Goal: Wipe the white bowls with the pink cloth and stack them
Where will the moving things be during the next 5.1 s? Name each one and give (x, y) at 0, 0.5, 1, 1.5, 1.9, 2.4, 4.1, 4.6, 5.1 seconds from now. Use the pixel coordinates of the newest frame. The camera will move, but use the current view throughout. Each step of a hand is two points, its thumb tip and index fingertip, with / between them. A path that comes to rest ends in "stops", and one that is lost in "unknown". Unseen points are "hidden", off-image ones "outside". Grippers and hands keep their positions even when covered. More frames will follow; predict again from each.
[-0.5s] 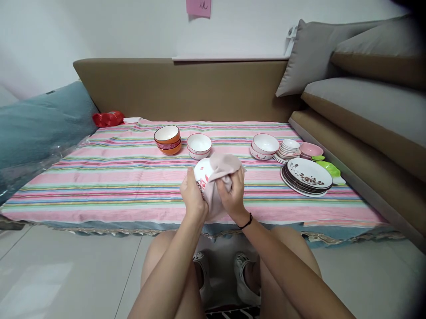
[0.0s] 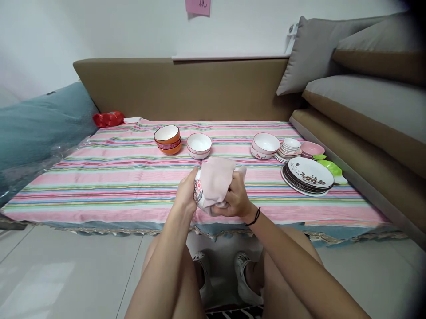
white bowl with red trim: (206, 189) (215, 175) (200, 183) (202, 185) (200, 181) (211, 183) (221, 180) (221, 166) (227, 179)
pink cloth: (218, 180) (222, 197) (205, 172) (212, 177) (213, 180) (216, 189) hidden (239, 180) (234, 179)
left hand: (202, 165)/(202, 172) (205, 163)/(202, 185) (196, 165)/(200, 162) (197, 167)/(201, 163) (195, 167)/(199, 165) (205, 168)/(207, 170) (234, 188)/(218, 200) (214, 168)/(210, 159) (220, 181)/(220, 162)
right hand: (211, 202)/(213, 196) (233, 172)/(231, 170) (216, 196)/(210, 196) (221, 195)/(219, 193) (223, 189)/(226, 196) (221, 187)/(214, 182) unknown

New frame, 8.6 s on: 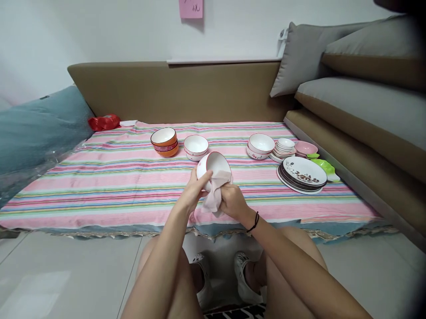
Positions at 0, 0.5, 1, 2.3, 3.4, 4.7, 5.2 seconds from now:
white bowl with red trim: (214, 171) (208, 179) (208, 179) (210, 175) (209, 179) (214, 175) (209, 178)
pink cloth: (216, 189) (216, 184) (217, 186) (213, 194) (212, 194) (209, 196) (214, 187)
left hand: (209, 169)/(207, 166) (205, 169)/(205, 171) (205, 168)/(204, 173) (206, 168)/(206, 172) (206, 170)/(206, 179) stops
right hand: (216, 198)/(214, 198) (215, 191)/(209, 182) (214, 198)/(209, 192) (214, 199)/(208, 193) (212, 199)/(207, 195) (212, 204)/(210, 203) (215, 193)/(210, 190)

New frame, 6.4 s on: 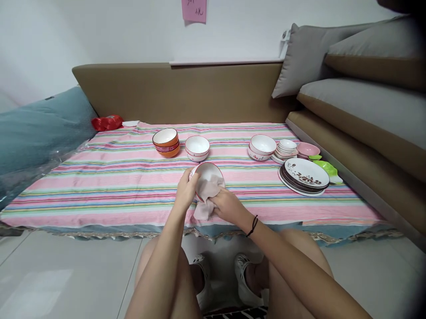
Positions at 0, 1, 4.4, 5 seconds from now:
white bowl with red trim: (208, 180) (210, 183) (198, 170) (196, 169)
left hand: (199, 173)/(202, 171) (207, 179)/(209, 172) (183, 170)/(190, 163) (182, 170)/(188, 161)
right hand: (209, 204)/(204, 200) (218, 195)/(208, 185) unknown

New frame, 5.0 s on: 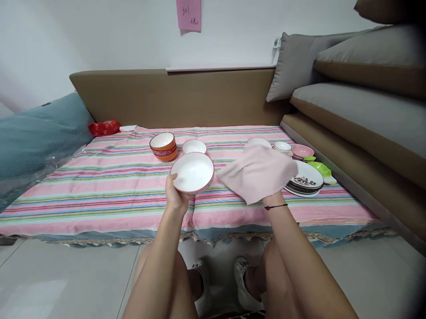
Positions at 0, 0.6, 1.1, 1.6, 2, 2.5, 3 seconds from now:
white bowl with red trim: (192, 173) (184, 172) (212, 180) (257, 136) (260, 141) stops
left hand: (178, 174)/(185, 165) (169, 173)/(176, 163) (199, 174)/(201, 171) (209, 178)/(207, 176) (213, 176)/(214, 177) (212, 176)/(214, 178) (200, 180)/(200, 180)

